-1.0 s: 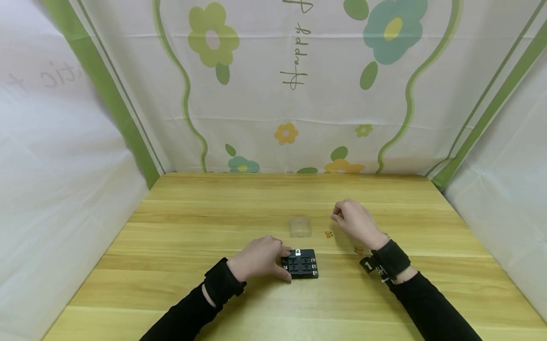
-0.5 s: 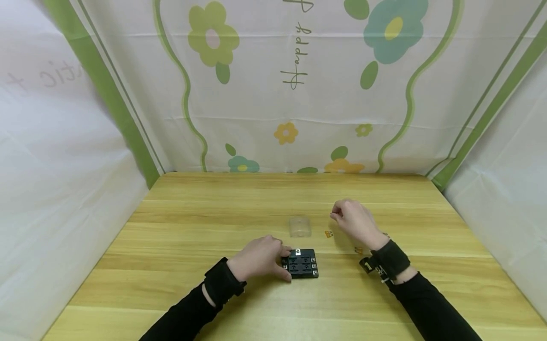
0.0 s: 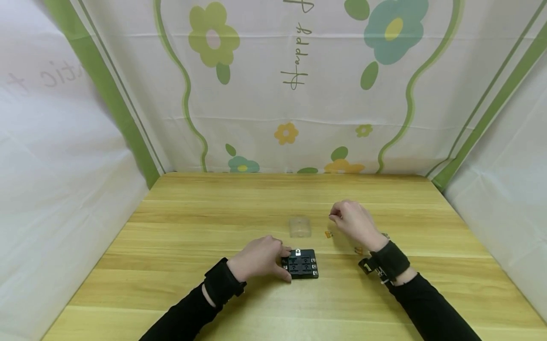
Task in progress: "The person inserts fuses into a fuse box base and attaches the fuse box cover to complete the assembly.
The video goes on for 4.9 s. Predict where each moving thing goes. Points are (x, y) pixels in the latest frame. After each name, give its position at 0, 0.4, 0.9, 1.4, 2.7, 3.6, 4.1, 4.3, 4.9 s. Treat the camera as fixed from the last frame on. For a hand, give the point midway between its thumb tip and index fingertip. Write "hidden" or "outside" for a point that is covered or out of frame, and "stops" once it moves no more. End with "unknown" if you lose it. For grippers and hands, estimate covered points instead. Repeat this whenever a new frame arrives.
red blade fuse: (330, 219) (328, 220) (327, 219) (326, 220) (319, 225) (313, 230) (306, 239) (302, 245) (298, 250)
right hand: (331, 220) (330, 220) (328, 220) (328, 220) (320, 226) (314, 232) (306, 240) (303, 247) (299, 253)

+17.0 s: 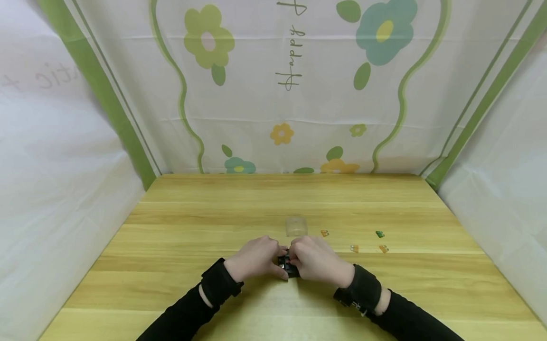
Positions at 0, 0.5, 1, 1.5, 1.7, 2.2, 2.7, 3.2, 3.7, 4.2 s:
right hand: (296, 266) (295, 266) (294, 266) (293, 266) (293, 265) (293, 266) (294, 262) (313, 235) (328, 226) (326, 236)

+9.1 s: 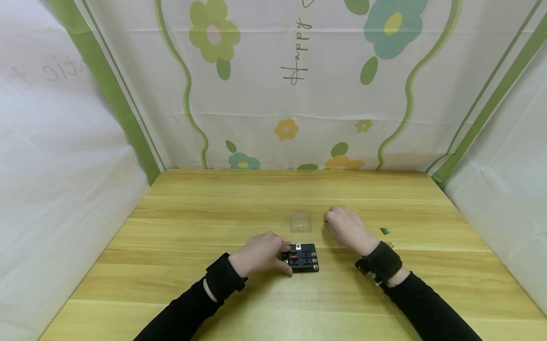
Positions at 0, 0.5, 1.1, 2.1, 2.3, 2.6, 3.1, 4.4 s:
orange blade fuse: (325, 225) (324, 226) (324, 227) (322, 228) (320, 228) (317, 229) (313, 232) (305, 241)
right hand: (327, 227) (327, 226) (327, 227) (323, 227) (322, 227) (317, 229) (313, 232) (305, 242)

